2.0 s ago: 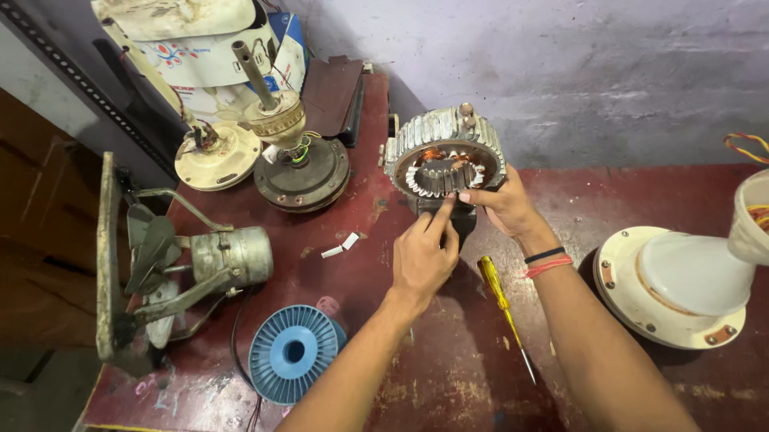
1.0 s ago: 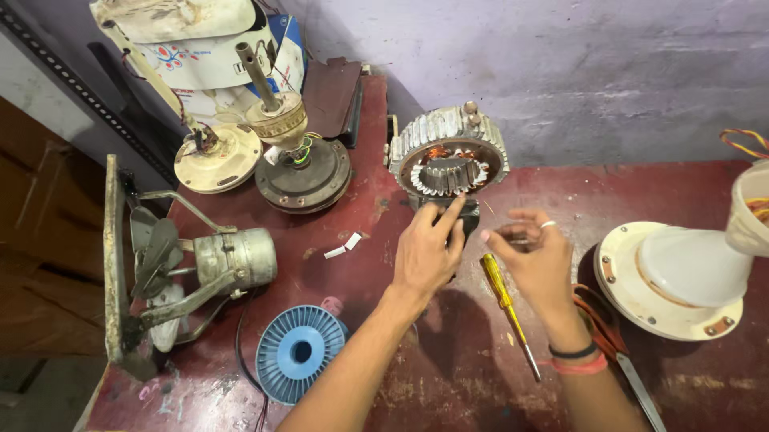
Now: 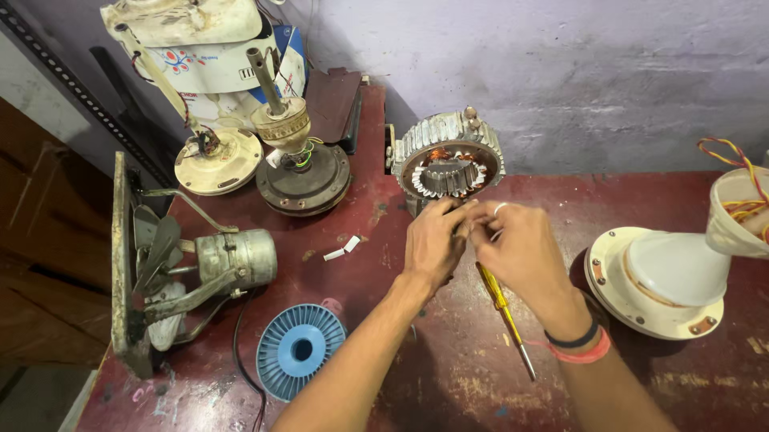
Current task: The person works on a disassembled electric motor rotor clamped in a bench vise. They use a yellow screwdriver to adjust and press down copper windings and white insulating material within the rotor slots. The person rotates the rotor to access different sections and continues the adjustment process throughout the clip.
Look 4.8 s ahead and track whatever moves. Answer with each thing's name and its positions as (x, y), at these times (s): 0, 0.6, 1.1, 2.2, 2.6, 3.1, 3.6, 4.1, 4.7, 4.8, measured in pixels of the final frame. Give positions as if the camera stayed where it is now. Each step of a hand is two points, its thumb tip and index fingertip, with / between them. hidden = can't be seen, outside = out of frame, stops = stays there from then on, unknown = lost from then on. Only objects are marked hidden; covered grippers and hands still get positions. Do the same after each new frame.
left hand: (469, 225)/(476, 202) (471, 215)/(461, 207) (460, 203)/(455, 205) (472, 206)/(466, 202) (470, 208)/(467, 201) (476, 210)/(469, 205) (486, 252)/(483, 246) (485, 285)/(484, 275) (391, 430)/(397, 431) (380, 385)/(397, 363)
right hand: (477, 226)/(470, 211) (465, 197)/(459, 190) (483, 196)/(486, 187) (501, 193)/(502, 185) (468, 191)/(470, 148) (456, 189)/(462, 159) (460, 195)/(461, 161) (463, 197)/(461, 159) stops

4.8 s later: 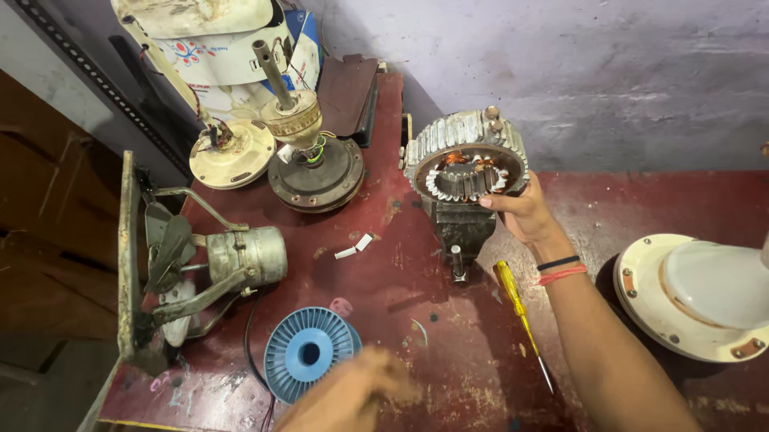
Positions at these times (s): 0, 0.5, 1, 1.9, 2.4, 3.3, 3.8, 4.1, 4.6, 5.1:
left hand: (384, 395)/(403, 372) (472, 218)/(494, 187) (465, 231)/(485, 199) (412, 190)/(384, 158) (407, 112)/(456, 130) (423, 130)/(450, 142) (420, 132)/(447, 135) (420, 128)/(449, 134) (426, 130)/(452, 134) (426, 213)/(433, 202)
right hand: (483, 202)/(481, 162) (488, 198)/(490, 165) (487, 227)/(512, 191) (478, 253)/(492, 252) (484, 222)/(550, 172) (483, 205)/(493, 160) (478, 204)/(510, 182) (480, 203)/(487, 201) (484, 267)/(491, 272) (496, 261)/(498, 267)

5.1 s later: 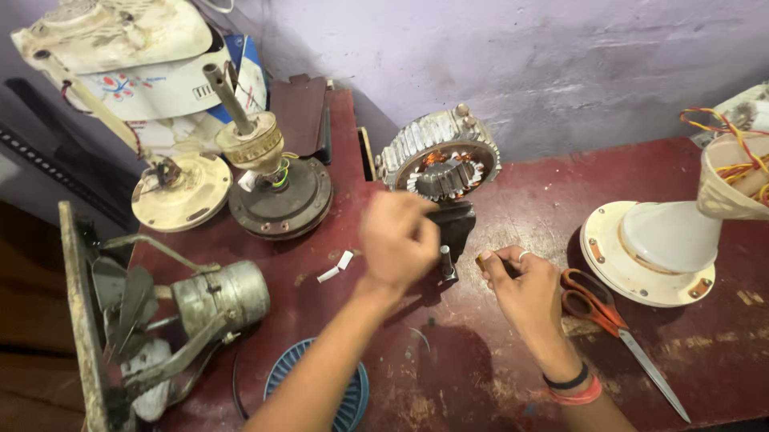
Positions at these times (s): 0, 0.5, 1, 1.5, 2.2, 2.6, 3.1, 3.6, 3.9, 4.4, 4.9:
left hand: (420, 217)/(425, 206) (458, 223)/(465, 192) (464, 226)/(455, 175) (469, 191)/(453, 164) (462, 203)/(448, 161) (441, 206)/(439, 200) (404, 202)/(407, 214) (381, 122)/(413, 146) (403, 128)/(426, 149) (404, 134)/(424, 149) (398, 132)/(423, 147)
right hand: (487, 253)/(488, 258) (495, 254)/(493, 264) (489, 255)/(493, 265) (488, 261)/(494, 277) (487, 238)/(495, 241) (468, 186)/(473, 181) (454, 181)/(460, 179) (455, 172)/(459, 176) (450, 174)/(455, 177) (450, 177)/(457, 172) (449, 207)/(454, 201)

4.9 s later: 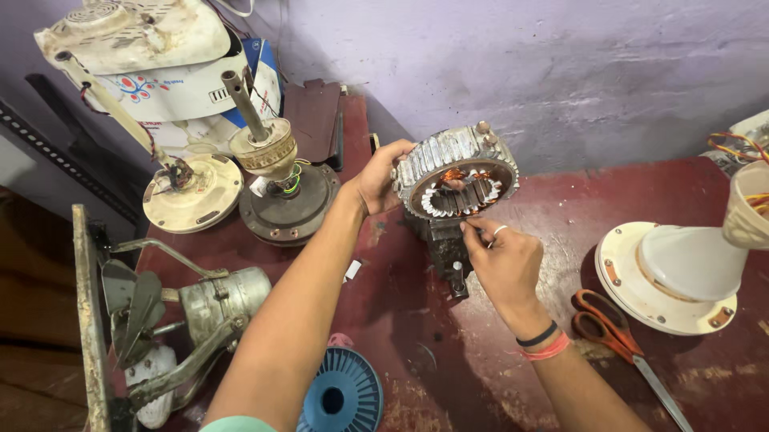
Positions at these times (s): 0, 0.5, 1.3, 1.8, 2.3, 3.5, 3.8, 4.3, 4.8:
left hand: (415, 144)/(440, 161) (413, 143)/(435, 159) (422, 137)/(444, 154) (427, 134)/(452, 152) (427, 155)/(440, 163) (488, 245)/(454, 244) (488, 239)/(474, 239) (500, 254)/(496, 254) (489, 238)/(475, 221)
right hand: (466, 225)/(471, 218) (465, 223)/(469, 218) (480, 218)/(485, 240) (478, 227)/(477, 241) (482, 232)/(477, 247) (477, 216)/(473, 178) (488, 213)/(472, 179) (475, 213)/(475, 176) (479, 214)/(476, 175)

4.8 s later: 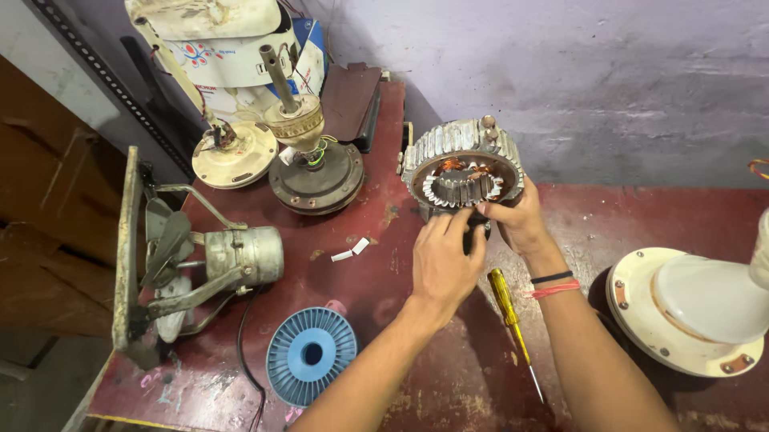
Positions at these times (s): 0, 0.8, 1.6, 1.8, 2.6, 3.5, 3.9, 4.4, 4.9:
left hand: (479, 229)/(470, 210) (468, 223)/(464, 212) (458, 224)/(464, 207) (460, 225)/(467, 208) (454, 224)/(463, 206) (454, 229)/(459, 218) (454, 226)/(450, 227) (453, 222)/(460, 202) (456, 223)/(464, 208)
right hand: (479, 206)/(485, 167) (479, 215)/(479, 168) (482, 218)/(483, 178) (480, 214)/(486, 170) (490, 216)/(495, 215) (508, 234)/(548, 172) (481, 212)/(490, 160) (478, 213)/(481, 177) (474, 213)/(484, 177)

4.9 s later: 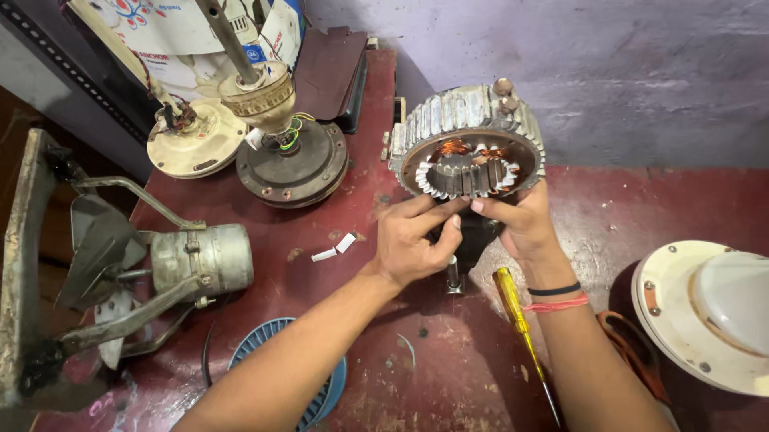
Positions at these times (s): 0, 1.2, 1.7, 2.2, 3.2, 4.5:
left hand: (455, 218)/(465, 199) (458, 226)/(467, 199) (459, 226)/(466, 195) (456, 226)/(460, 203) (468, 248)/(483, 209) (468, 238)/(457, 206)
right hand: (475, 204)/(488, 160) (492, 212)/(503, 209) (499, 311)/(501, 308) (481, 205)/(491, 144) (495, 222)/(507, 212) (512, 207)/(514, 199)

